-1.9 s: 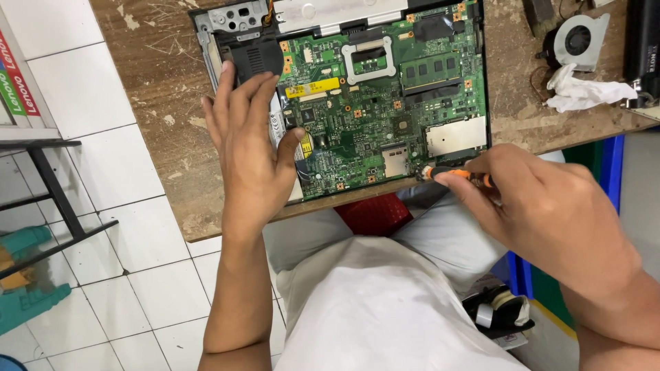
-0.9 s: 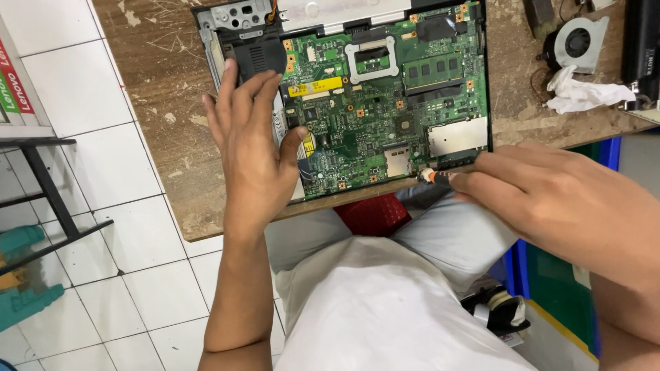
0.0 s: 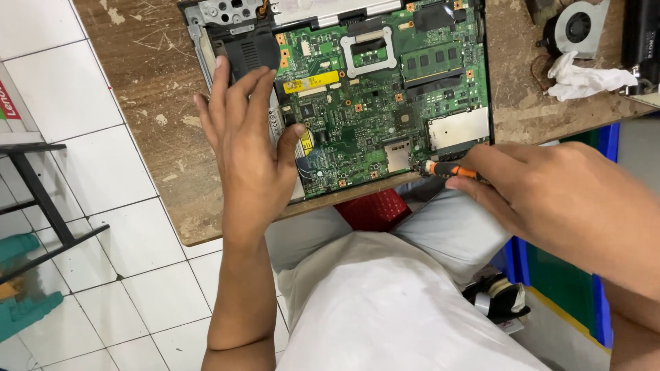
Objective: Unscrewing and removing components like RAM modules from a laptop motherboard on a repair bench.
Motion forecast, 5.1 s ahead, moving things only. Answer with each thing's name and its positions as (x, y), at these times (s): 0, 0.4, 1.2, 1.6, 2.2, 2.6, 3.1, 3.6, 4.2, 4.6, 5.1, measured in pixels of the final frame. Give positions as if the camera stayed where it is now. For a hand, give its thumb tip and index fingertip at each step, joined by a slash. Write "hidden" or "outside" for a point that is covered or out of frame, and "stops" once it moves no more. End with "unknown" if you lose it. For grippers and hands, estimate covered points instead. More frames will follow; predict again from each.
orange and black screwdriver: (454, 170) (449, 167) (450, 170) (440, 172) (440, 170) (442, 172) (437, 173) (442, 170) (441, 168) (449, 166) (449, 166)
left hand: (302, 114)/(276, 78) (301, 114)/(278, 78) (302, 117)/(277, 78) (296, 122)/(277, 77) (293, 127)/(276, 78) (293, 124)/(276, 77) (294, 127)/(278, 79) (291, 127)/(277, 78) (289, 127)/(276, 78) (294, 129)/(277, 77) (302, 120)/(275, 79)
right hand: (460, 194)/(485, 178) (478, 192)/(470, 175) (449, 197)/(501, 184) (495, 191)/(487, 201) (518, 192)/(487, 200) (504, 178)/(469, 192) (498, 180)/(479, 199) (507, 175)/(481, 179) (511, 176)/(485, 184) (479, 178)/(457, 163) (503, 173)/(463, 176)

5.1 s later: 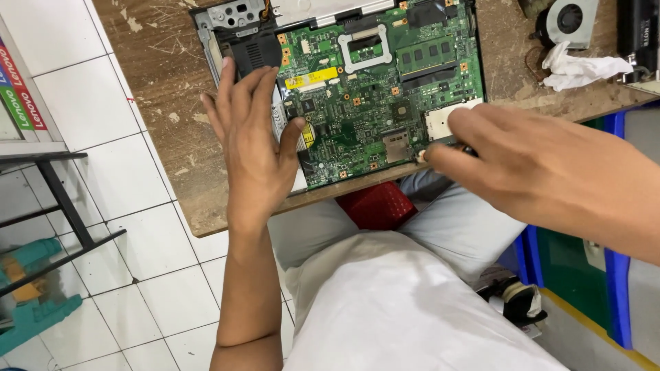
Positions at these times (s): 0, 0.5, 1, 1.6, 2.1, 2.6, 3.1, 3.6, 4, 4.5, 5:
orange and black screwdriver: (445, 151) (435, 156) (447, 149) (449, 151) (448, 165) (448, 167) (452, 156) (446, 160) (452, 161) (451, 153) (450, 151)
left hand: (302, 110)/(277, 73) (298, 108)/(276, 74) (300, 108)/(275, 71) (297, 110)/(278, 71) (301, 108)/(277, 70) (300, 109)/(277, 69) (300, 108)/(277, 71) (294, 110)/(277, 75) stops
right hand: (499, 157)/(459, 160) (502, 156)/(464, 164) (499, 166)/(447, 155) (459, 164)/(520, 162) (453, 191)/(500, 193) (510, 196)/(470, 188) (504, 172)/(449, 153) (522, 171)/(470, 171) (519, 165)/(470, 173) (457, 182)/(450, 152) (460, 164)/(501, 151)

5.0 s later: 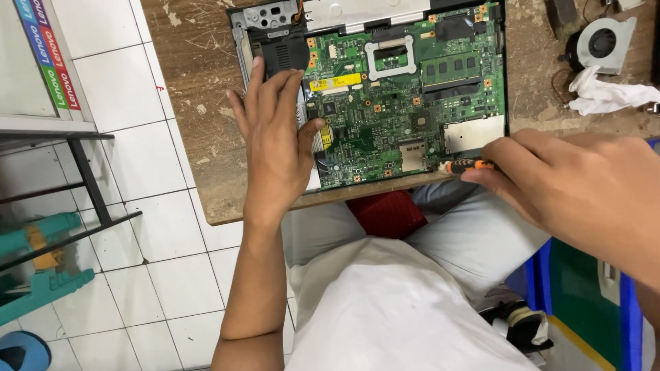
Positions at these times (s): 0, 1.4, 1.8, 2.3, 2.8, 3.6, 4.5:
orange and black screwdriver: (466, 166) (485, 185) (486, 179) (490, 178) (563, 143) (530, 124) (526, 124)
left hand: (313, 114)/(302, 75) (450, 202)/(445, 191) (440, 176)/(435, 176) (454, 189)/(451, 166) (359, 190)/(311, 151) (334, 194)/(315, 151) (332, 192)/(307, 154)
right hand: (475, 179)/(518, 170) (511, 182)/(522, 179) (508, 178)/(516, 179) (527, 178)/(538, 177) (582, 96)/(570, 89) (482, 143)/(486, 113) (484, 145)/(486, 111)

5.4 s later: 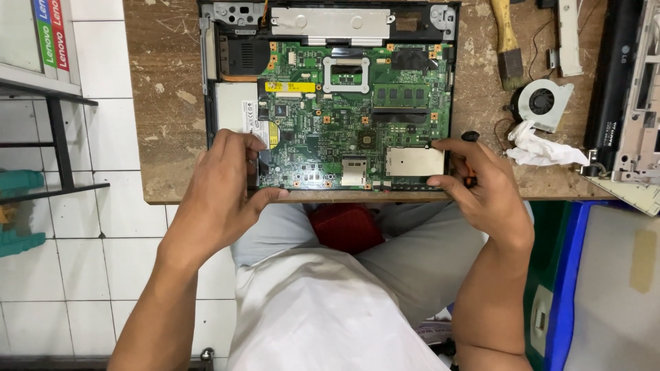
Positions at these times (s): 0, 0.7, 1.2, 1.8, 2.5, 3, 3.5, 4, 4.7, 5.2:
orange and black screwdriver: (469, 163) (470, 163) (469, 165) (472, 164) (418, 16) (379, 35) (389, 65) (409, 63) (408, 72) (404, 76)
left hand: (282, 190)/(259, 151) (285, 189)/(263, 152) (283, 187)/(263, 151) (292, 189)/(268, 151) (262, 177)/(258, 183) (257, 167)/(257, 178) (258, 165)/(262, 181) (261, 171)/(260, 179) (261, 159)/(260, 175) (262, 157)/(261, 173)
right hand: (431, 178)/(438, 146) (430, 180)/(437, 149) (429, 181)/(438, 149) (432, 183)/(437, 150) (402, 49)/(375, 32) (359, 62)/(356, 55) (402, 68)/(370, 68) (392, 79)/(378, 73) (379, 96)/(375, 77) (373, 91)/(395, 85)

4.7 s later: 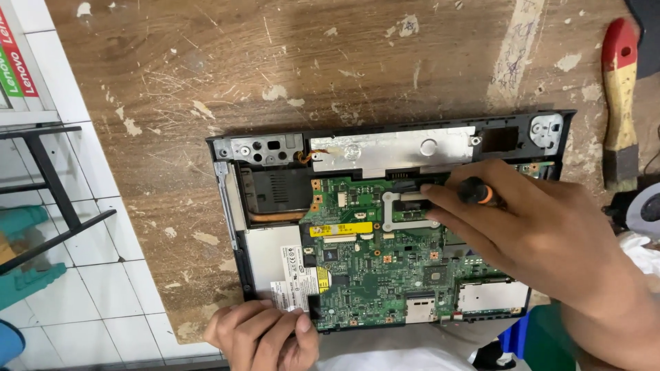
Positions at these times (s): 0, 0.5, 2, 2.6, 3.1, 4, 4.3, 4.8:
orange and black screwdriver: (477, 193) (472, 197) (627, 94) (618, 77) (606, 58) (598, 50) (597, 56) (598, 57)
left hand: (303, 313)/(300, 314) (304, 313)/(301, 314) (312, 312)/(311, 295) (317, 307)/(307, 301) (318, 305)/(299, 271) (310, 292)/(300, 255) stops
right hand: (438, 219)/(432, 194) (428, 210)/(460, 208) (536, 129)/(537, 108) (544, 105)/(542, 95) (533, 91)/(526, 85) (529, 81)/(532, 75) (531, 96)/(532, 82) (529, 89)/(530, 83)

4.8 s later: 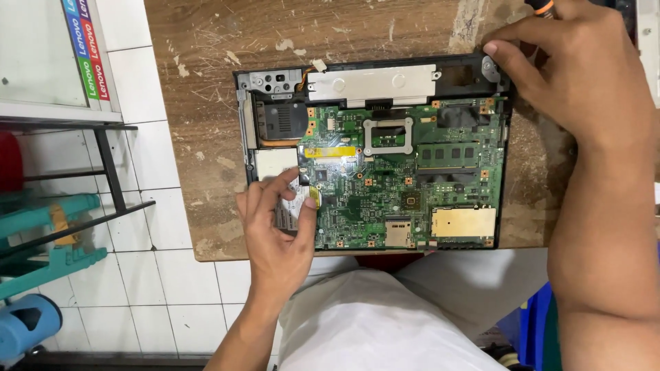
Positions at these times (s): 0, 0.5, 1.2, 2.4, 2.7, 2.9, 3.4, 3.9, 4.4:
orange and black screwdriver: (542, 7) (543, 11) (543, 12) (553, 6) (542, 17) (529, 26) (532, 36) (531, 34) (536, 30)
left hand: (307, 200)/(300, 171) (292, 202)/(297, 171) (304, 194)/(297, 170) (312, 148)/(298, 139) (317, 148)/(299, 138) (312, 149)/(296, 140) (314, 146)/(298, 138) stops
right hand: (492, 41)/(494, 36) (493, 44)/(494, 37) (494, 46)/(495, 37) (492, 60)/(503, 49) (492, 77)/(504, 66) (490, 82)/(498, 75) (492, 82)/(515, 91) (495, 82)/(503, 88) (492, 85)/(503, 81)

